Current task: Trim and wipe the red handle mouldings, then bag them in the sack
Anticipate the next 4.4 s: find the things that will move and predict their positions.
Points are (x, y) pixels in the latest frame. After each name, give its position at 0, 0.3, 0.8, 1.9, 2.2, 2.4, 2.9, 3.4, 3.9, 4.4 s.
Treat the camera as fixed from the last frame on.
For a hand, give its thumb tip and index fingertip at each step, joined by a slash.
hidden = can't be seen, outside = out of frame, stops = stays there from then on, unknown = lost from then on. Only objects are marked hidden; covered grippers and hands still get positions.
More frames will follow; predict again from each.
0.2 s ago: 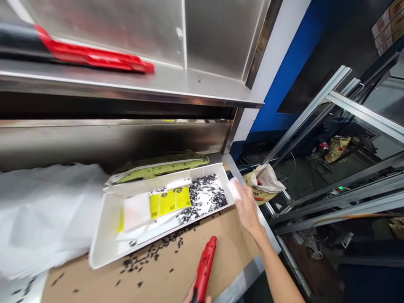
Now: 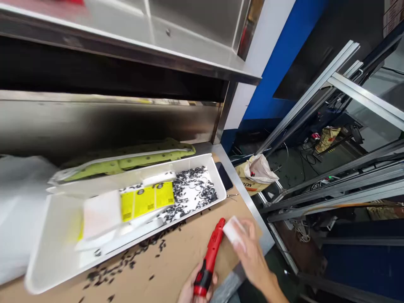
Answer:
red and black handle moulding: (211, 257) (219, 250) (222, 243) (214, 251) (213, 255) (214, 253) (214, 240) (220, 246) (220, 242) (223, 239)
pinkish white sponge: (234, 232) (231, 232) (235, 217) (221, 236) (221, 239) (224, 236) (227, 216) (223, 245) (234, 219) (225, 250)
left hand: (213, 261)/(214, 256) (216, 242)/(221, 256) (215, 242)/(220, 250) (214, 247)/(214, 255) (217, 246)/(214, 258) (216, 247)/(213, 260) (214, 246)/(213, 258) (213, 239)/(214, 264) (211, 238)/(219, 244) (213, 261)/(218, 253)
right hand: (237, 237)/(232, 219) (233, 240)/(228, 223) (234, 242)/(226, 226) (227, 243)/(218, 226) (226, 246)/(216, 230) (227, 244)/(217, 229) (227, 238)/(219, 221) (229, 246)/(222, 227) (232, 243)/(225, 224) (232, 253)/(222, 235)

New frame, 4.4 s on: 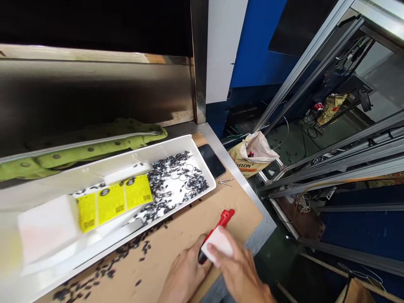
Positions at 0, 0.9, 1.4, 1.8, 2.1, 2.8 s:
red and black handle moulding: (216, 231) (206, 227) (203, 225) (202, 223) (204, 225) (213, 228)
pinkish white sponge: (217, 245) (229, 201) (228, 206) (226, 200) (226, 201) (233, 209)
left hand: (206, 256)/(211, 245) (203, 233)/(206, 224) (199, 228)/(205, 232) (199, 226)/(207, 227) (200, 230)/(210, 224) (212, 240)/(214, 223)
right hand: (227, 246)/(212, 230) (232, 218)/(222, 204) (231, 217)/(218, 205) (231, 217)/(219, 206) (231, 217)/(218, 208) (233, 215)/(222, 206)

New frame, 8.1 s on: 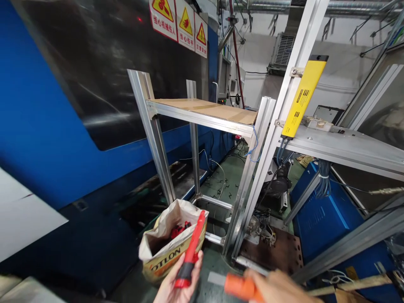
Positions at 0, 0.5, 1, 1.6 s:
red and black handle moulding: (193, 247) (178, 255) (186, 244) (183, 252)
orange utility knife: (240, 287) (229, 293) (232, 284) (241, 270)
left hand: (187, 261)/(195, 249) (177, 273)/(182, 254) (196, 259)/(188, 248) (176, 264)/(175, 249)
right hand: (255, 298)/(247, 278) outside/(235, 295) (248, 300)/(238, 283) (255, 283)/(247, 264)

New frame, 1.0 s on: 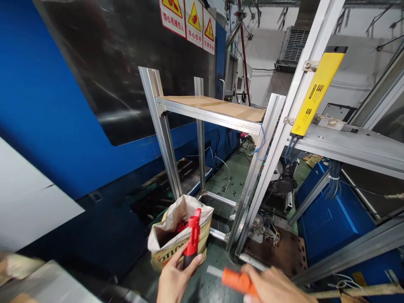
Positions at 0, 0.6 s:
orange utility knife: (237, 280) (246, 268)
left hand: (202, 253)/(194, 242) (183, 257)/(182, 242)
right hand: (253, 297)/(243, 279) (260, 281)/(252, 261)

